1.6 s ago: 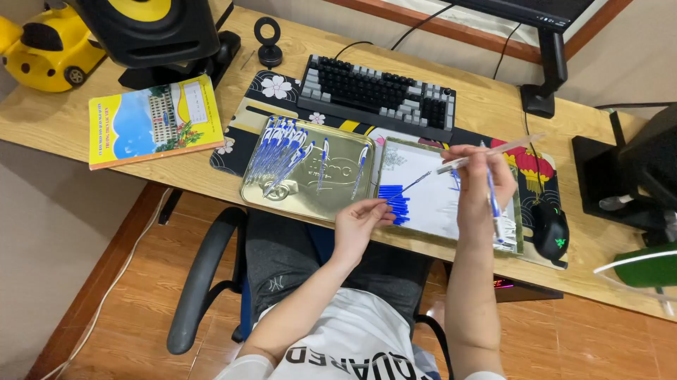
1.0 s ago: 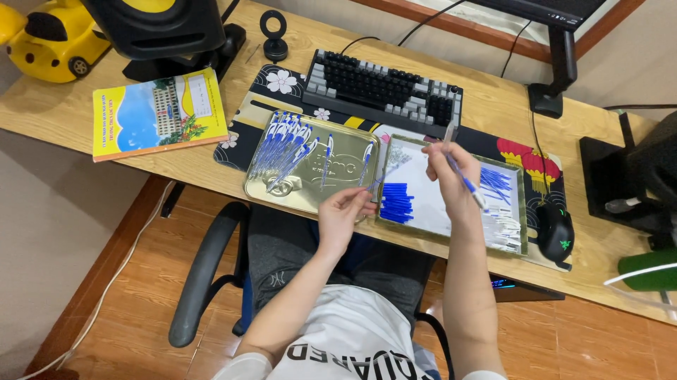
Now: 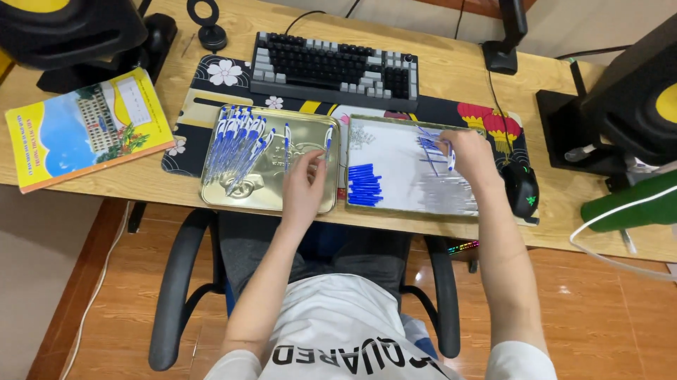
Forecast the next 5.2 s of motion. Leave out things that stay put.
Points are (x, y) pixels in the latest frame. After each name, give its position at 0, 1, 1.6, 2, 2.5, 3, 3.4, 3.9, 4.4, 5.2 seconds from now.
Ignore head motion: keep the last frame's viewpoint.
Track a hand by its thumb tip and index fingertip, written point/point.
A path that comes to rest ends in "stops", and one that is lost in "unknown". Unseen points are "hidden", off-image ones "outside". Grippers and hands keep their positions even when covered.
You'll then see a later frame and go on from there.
blue and white ballpoint pen: (451, 158) (485, 220) (391, 196) (392, 216) (402, 218) (444, 209) (379, 205) (396, 194) (455, 155) (378, 134)
blue and white ballpoint pen: (327, 145) (329, 139) (357, 173) (342, 168) (343, 174) (360, 174) (316, 172) (379, 162) (443, 107) (357, 128)
blue pen plunger: hidden hidden hidden hidden hidden (409, 175) (358, 181) hidden hidden hidden
blue ink refill: hidden hidden hidden hidden hidden hidden hidden hidden (375, 160) (341, 160)
left hand: (324, 164)/(322, 154) (326, 157)/(321, 139) (360, 180)/(365, 161) (340, 170)/(335, 156) (345, 173)/(341, 160) (363, 176)/(369, 168) (306, 159)/(303, 149) (341, 174)/(344, 173) (348, 183)/(353, 182) (322, 185)/(327, 186)
right hand: (447, 150)/(442, 149) (467, 206)/(464, 192) (356, 172)/(356, 158) (362, 188)/(361, 175) (360, 187)/(357, 179) (426, 172)/(411, 164) (357, 186)/(356, 181) (367, 162)/(362, 156) (428, 113)/(416, 113) (359, 141)/(361, 140)

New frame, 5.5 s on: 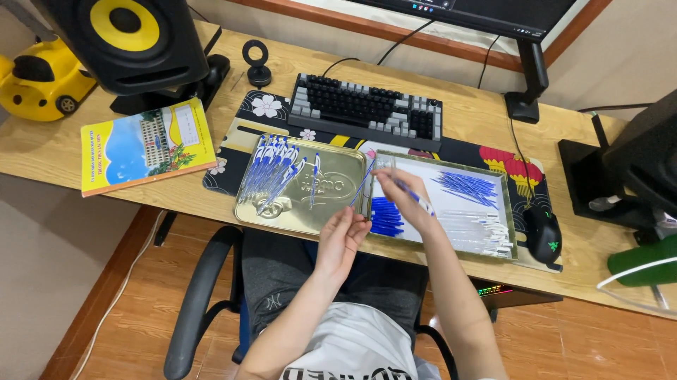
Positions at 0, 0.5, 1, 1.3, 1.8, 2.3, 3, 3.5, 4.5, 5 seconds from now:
blue and white ballpoint pen: (414, 195) (451, 200) (487, 230) (492, 244) (543, 238) (548, 248) (543, 246) (540, 234) (536, 235) (532, 227)
blue and white ballpoint pen: (314, 177) (314, 177) (314, 177) (314, 177) (314, 177) (314, 177) (324, 175) (333, 175) (310, 180) (327, 189)
black computer mouse: (543, 234) (543, 234) (543, 234) (543, 234) (539, 223) (549, 233) (541, 233) (535, 220) (529, 218) (527, 210)
blue ink refill: (363, 185) (438, 174) hidden hidden hidden hidden hidden hidden hidden hidden
left hand: (348, 210)/(354, 210) (386, 253)/(386, 251) outside outside (414, 300)/(433, 284) (323, 199)/(319, 187) (307, 196)/(309, 175) (331, 202)/(329, 190) (311, 195)/(324, 191) (322, 201)/(333, 199)
right hand: (376, 174)/(369, 172) (449, 188)/(448, 189) (470, 208)/(468, 203) (468, 232)/(468, 216) (533, 228)/(545, 212) (545, 236)/(559, 223) (537, 234)/(552, 223) (529, 221)/(544, 208) (524, 220)/(541, 210) (521, 214)/(538, 197)

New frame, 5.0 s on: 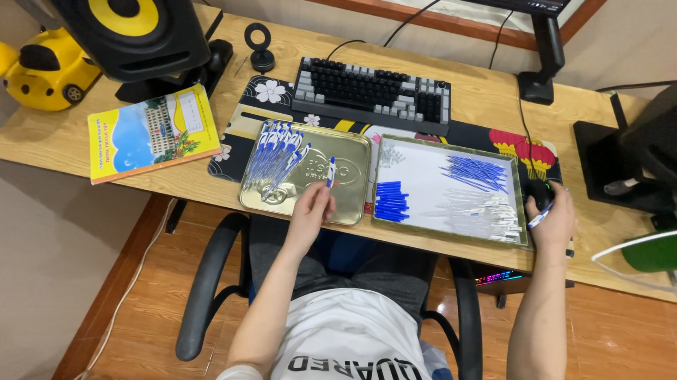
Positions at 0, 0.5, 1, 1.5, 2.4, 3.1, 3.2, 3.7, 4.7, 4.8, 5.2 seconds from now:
blue and white ballpoint pen: (543, 214) (543, 220) (540, 212) (539, 211) (439, 249) (425, 252) (453, 257) (406, 233) (541, 193) (519, 202) (516, 241)
blue and white ballpoint pen: (330, 177) (329, 180) (325, 188) (329, 194) (390, 195) (405, 203) (411, 206) (341, 194) (517, 142) (482, 159) (493, 206)
blue pen plunger: hidden hidden hidden hidden hidden hidden (427, 216) (389, 206) hidden hidden hidden
left hand: (326, 189)/(338, 188) (327, 192)/(336, 189) (325, 194)/(330, 188) (334, 199)/(327, 189) (383, 203)/(384, 190) (400, 214)/(404, 203) (402, 212)/(410, 203) (334, 178)/(336, 171) (384, 211)/(388, 210) (380, 209)/(384, 209) (377, 208)/(381, 208)
right hand: (532, 201)/(550, 184) (533, 203)/(552, 188) (534, 197)/(546, 182) (533, 196)/(546, 181) (402, 216)/(404, 211) (407, 215)/(408, 206) (437, 215)/(431, 211) (390, 212)/(388, 206) (507, 147)/(501, 147) (475, 176)/(477, 170) (498, 218)/(498, 214)

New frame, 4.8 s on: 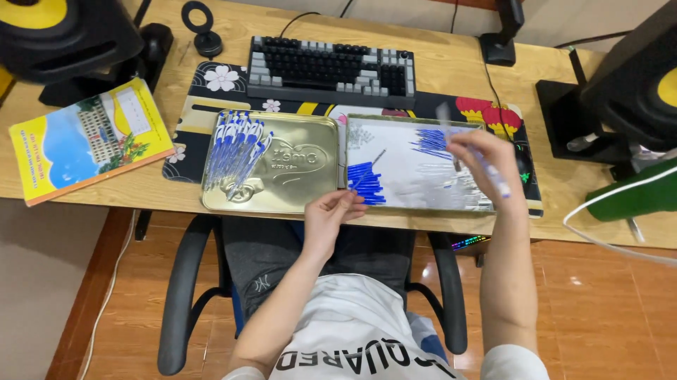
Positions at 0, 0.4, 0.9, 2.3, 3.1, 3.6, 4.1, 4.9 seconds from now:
blue and white ballpoint pen: (490, 172) (489, 209) (439, 153) (500, 154) (517, 171) (519, 176) (475, 226) (382, 220)
blue and white ballpoint pen: (449, 135) (463, 180) hidden hidden hidden hidden hidden hidden
blue and white ballpoint pen: hidden hidden hidden (268, 141) (269, 150) (267, 166) (307, 175) (321, 185)
blue ink refill: (368, 169) (364, 169) (344, 163) hidden hidden hidden hidden hidden
left hand: (352, 194)/(356, 193) (349, 193)/(353, 192) (337, 193)/(341, 195) (262, 161)/(255, 155) (266, 161)/(265, 145) (279, 168)/(267, 151) (303, 170)/(303, 154) (317, 186)/(310, 178)
right hand: (445, 150)/(446, 144) (471, 188)/(471, 184) (398, 122)/(390, 132) (493, 134)/(497, 128) (506, 163)/(517, 145) (505, 172)/(519, 150) (453, 183)/(433, 179) (336, 194)/(335, 191)

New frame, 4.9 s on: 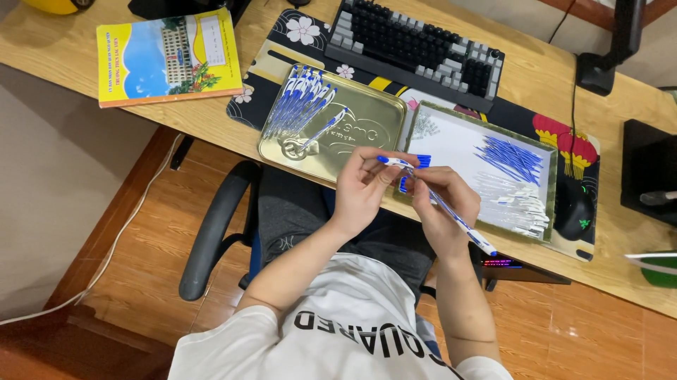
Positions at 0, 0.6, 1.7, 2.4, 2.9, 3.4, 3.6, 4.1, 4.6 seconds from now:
blue and white ballpoint pen: (457, 217) (506, 215) (522, 181) (493, 134) (459, 158) (532, 168) (548, 181) (534, 191) (517, 201)
blue and white ballpoint pen: (402, 165) (418, 161) (501, 131) (471, 100) (434, 141) hidden hidden hidden hidden
blue and white ballpoint pen: (323, 129) (323, 129) (323, 129) (323, 129) (323, 129) (323, 129) (323, 129) (340, 117) (397, 152)
blue ink refill: hidden hidden (436, 168) (414, 156) (407, 139) (513, 148) hidden hidden hidden
left hand: (401, 165)/(394, 155) (420, 165)/(427, 155) (421, 180)/(424, 179) (392, 178)/(394, 178) (390, 169)/(393, 171) (375, 163)/(384, 159) (366, 156)/(373, 150) (345, 134)/(337, 120) (387, 165)/(398, 149)
right hand: (416, 178)/(415, 175) (496, 162)/(489, 165) (508, 123)/(495, 127) (460, 112)/(461, 117) (415, 139)/(417, 148) (539, 162)/(524, 155) (544, 168)/(530, 158) (517, 178)/(514, 172) (479, 166)/(473, 155)

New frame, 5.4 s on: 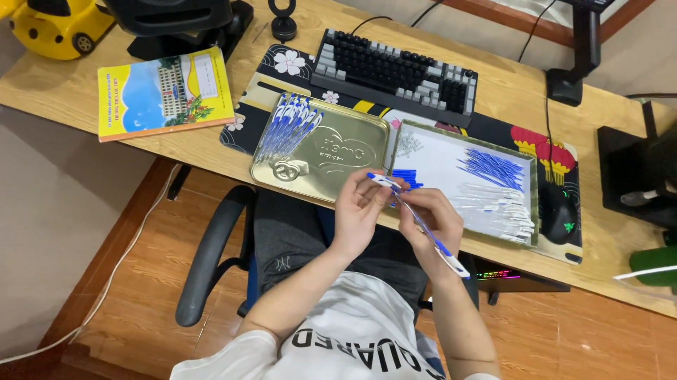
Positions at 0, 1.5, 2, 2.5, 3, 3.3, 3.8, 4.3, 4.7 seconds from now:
blue and white ballpoint pen: (434, 239) (416, 189) (438, 202) (523, 172) (435, 156) (448, 158) (488, 180) (532, 213) (522, 208)
blue and white ballpoint pen: (390, 186) (358, 173) (424, 160) (523, 128) (416, 143) (427, 124) hidden hidden hidden
blue ink refill: hidden hidden hidden (414, 176) (386, 166) (379, 164) (473, 154) hidden hidden
left hand: (387, 187)/(382, 170) (355, 165)/(353, 148) (394, 183)/(396, 182) (394, 195)/(398, 194) (369, 190)/(372, 189) (367, 188)/(372, 190) (372, 192)/(376, 177) (338, 168)/(338, 148) (318, 143)/(317, 128)
right hand: (402, 204)/(402, 196) (402, 179)/(399, 174) (414, 163)/(412, 161) (499, 136)/(497, 136) (408, 145)/(412, 155) (418, 137)/(413, 135) (481, 164)/(477, 155) (511, 200)/(508, 190) (502, 192)/(500, 184)

